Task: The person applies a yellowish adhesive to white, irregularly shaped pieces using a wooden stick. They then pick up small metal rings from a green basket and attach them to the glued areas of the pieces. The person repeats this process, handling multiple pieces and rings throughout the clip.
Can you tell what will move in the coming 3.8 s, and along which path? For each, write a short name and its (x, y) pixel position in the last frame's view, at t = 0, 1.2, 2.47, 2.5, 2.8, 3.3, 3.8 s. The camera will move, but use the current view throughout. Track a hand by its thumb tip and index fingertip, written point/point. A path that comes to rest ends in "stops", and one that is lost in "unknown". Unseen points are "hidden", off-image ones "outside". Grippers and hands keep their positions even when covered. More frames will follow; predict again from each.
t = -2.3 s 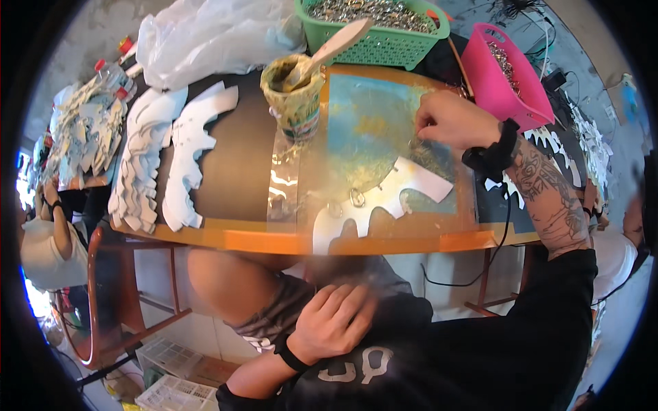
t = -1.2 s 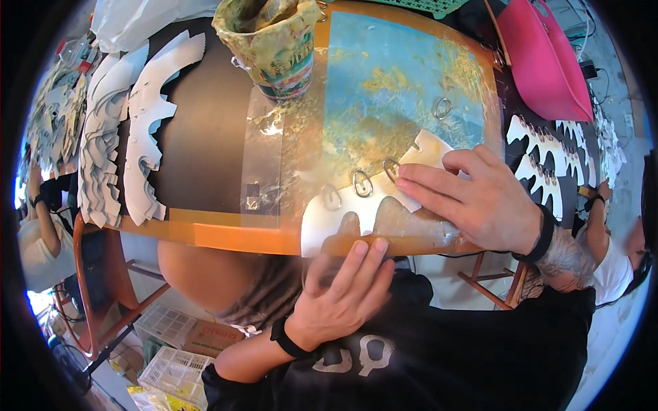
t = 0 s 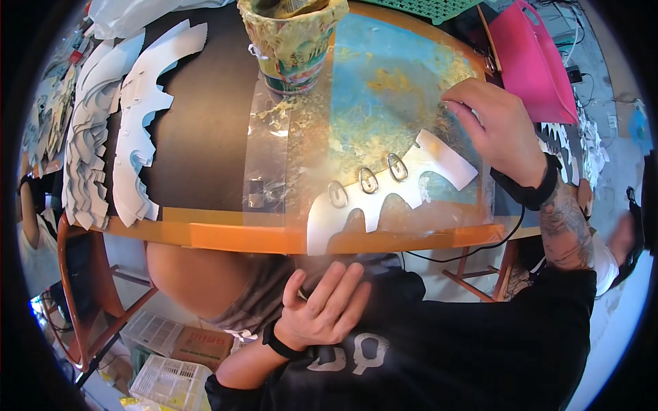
white notched piece: (386, 185) (386, 185) (386, 185) (389, 175) (466, 192) (507, 203) (507, 206)
oval metal ring: (397, 166) (397, 166) (397, 166) (397, 166) (462, 183) (509, 198) (512, 201)
oval metal ring: (446, 103) (414, 143) (440, 152) (440, 152) (492, 180) (526, 202) (528, 207)
left hand: (347, 295)/(359, 287) (349, 297)/(358, 288) (285, 217)/(278, 218) (283, 216)/(276, 216) (353, 196)/(345, 196) (486, 181)/(484, 175) (307, 239)/(308, 232)
right hand: (452, 114)/(451, 104) (461, 178)/(431, 151) (470, 166)/(468, 161) (475, 167)/(472, 162) (531, 199)/(529, 193) (538, 230)/(535, 226) (532, 245)/(532, 246)

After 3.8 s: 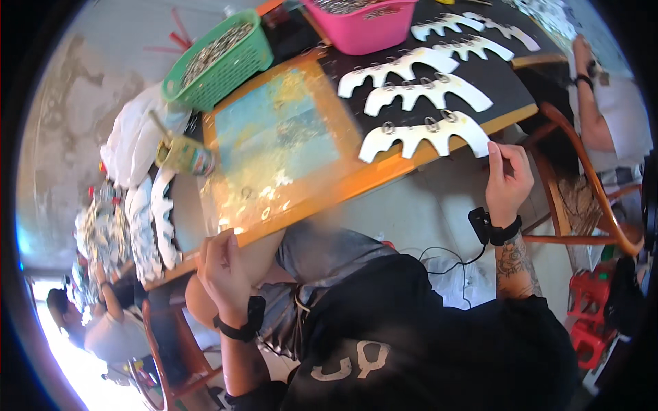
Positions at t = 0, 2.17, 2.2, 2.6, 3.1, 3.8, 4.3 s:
white notched piece: hidden (368, 128) (368, 130) (328, 155) (276, 176) stops
oval metal ring: (247, 192) (432, 159) (430, 155) (415, 123) (415, 133) stops
left hand: (231, 237)/(231, 233) (319, 177)/(306, 168) (318, 177)/(305, 169) (265, 185)/(254, 176) (225, 231)/(214, 221) (429, 221)/(419, 178) (434, 224)/(422, 180)
right hand: (497, 148)/(499, 148) (445, 175)/(445, 166) (443, 170)/(445, 160) (430, 138)/(429, 131) (449, 148)/(428, 133) (455, 159)/(432, 135) (443, 165)/(423, 138)

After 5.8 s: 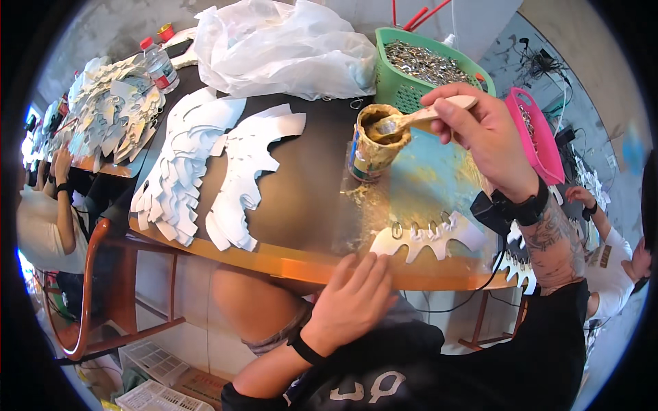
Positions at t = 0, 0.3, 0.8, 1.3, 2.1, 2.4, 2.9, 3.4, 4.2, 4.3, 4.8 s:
wooden glue brush: (422, 115) (446, 78) (480, 51) (440, 61) (542, 85) (478, 144) (601, 190) (433, 236) (424, 244) (449, 240) (435, 241)
left hand: (390, 297)/(387, 271) (381, 296)/(384, 269) (373, 301)/(380, 275) (373, 300)/(380, 276) (386, 286)/(392, 266) (378, 262)/(372, 238) (380, 266)/(379, 245) (425, 312)/(419, 273) (422, 308)/(420, 275) (421, 307)/(420, 275) (417, 304)/(418, 275)
right hand: (440, 105)/(426, 102) (473, 44)/(457, 52) (528, 29)/(497, 33) (454, 34)/(433, 46) (601, 112)/(570, 80) (505, 142)/(487, 132) (617, 255)/(617, 229) (443, 234)/(446, 229) (440, 243)/(441, 239) (452, 239)/(452, 234) (441, 243)/(444, 241)

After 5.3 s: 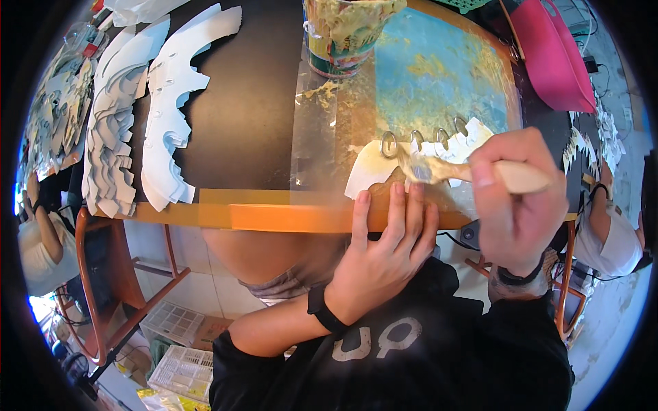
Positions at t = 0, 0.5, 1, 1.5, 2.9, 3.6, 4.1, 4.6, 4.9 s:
white notched piece: (424, 153) (425, 153) (431, 155) (432, 154) (432, 154) (435, 157) (434, 158) (431, 154) (446, 151)
wooden glue brush: (468, 173) (472, 164) (476, 201) (464, 201) (463, 205) (549, 188) outside outside outside
left hand: (418, 247)/(424, 208) (418, 252)/(423, 209) (415, 248)/(423, 210) (421, 245)/(425, 209) (418, 244)/(427, 210) (418, 244)/(430, 212) (414, 243)/(426, 207) (390, 265)/(395, 234) (373, 273)/(372, 249)
right hand: (479, 166)/(479, 166) (499, 141)/(492, 145) (470, 188)/(486, 189) (445, 203)/(478, 191) (456, 197)/(473, 206) (619, 247)/(598, 221) outside (493, 156)/(504, 137) (499, 147)/(496, 141)

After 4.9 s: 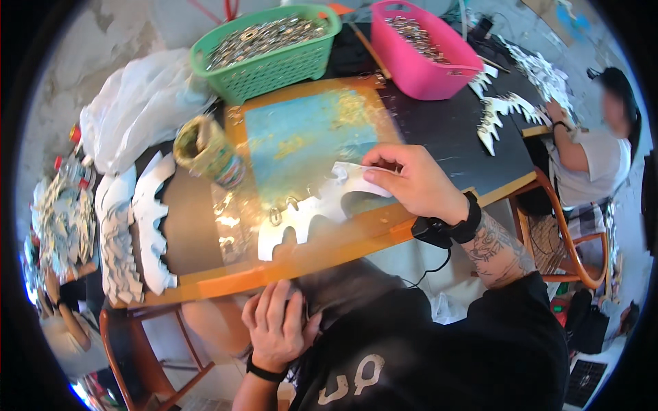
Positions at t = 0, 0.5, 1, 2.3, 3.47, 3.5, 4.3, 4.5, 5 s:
white notched piece: (321, 203) (471, 101) (470, 86) (469, 93) stops
white notched piece: (147, 221) (147, 221) (147, 221) (147, 221) (156, 227) (156, 225) (354, 239) (458, 181) (359, 174)
left hand: (315, 314)/(293, 294) (267, 331)/(256, 316) (230, 370)/(217, 364) (317, 386)/(317, 381) (306, 357)/(296, 353) (305, 357)/(294, 354) (303, 362)/(294, 356) (307, 362)/(296, 359) (282, 356)/(277, 348)
right hand: (370, 175)/(370, 170) (492, 92)/(489, 90) (493, 69)/(492, 71) (398, 281)/(403, 271) (167, 240)/(171, 234) (167, 237)/(171, 232) (366, 167)/(337, 171) (524, 139)/(513, 118) (331, 316)/(320, 314)

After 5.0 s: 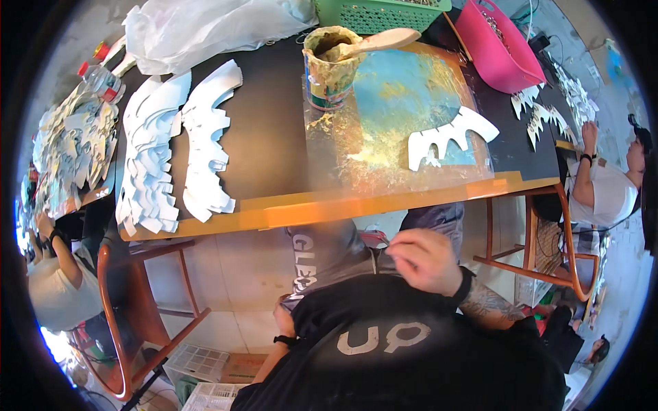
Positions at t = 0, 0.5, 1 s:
small orange box: hidden (253, 338) (378, 286)
left hand: (293, 304)/(289, 295) (249, 345)/(241, 343) (367, 300)/(352, 297)
right hand: (398, 258)/(393, 253) (387, 274)/(381, 271) (398, 292)/(403, 265)

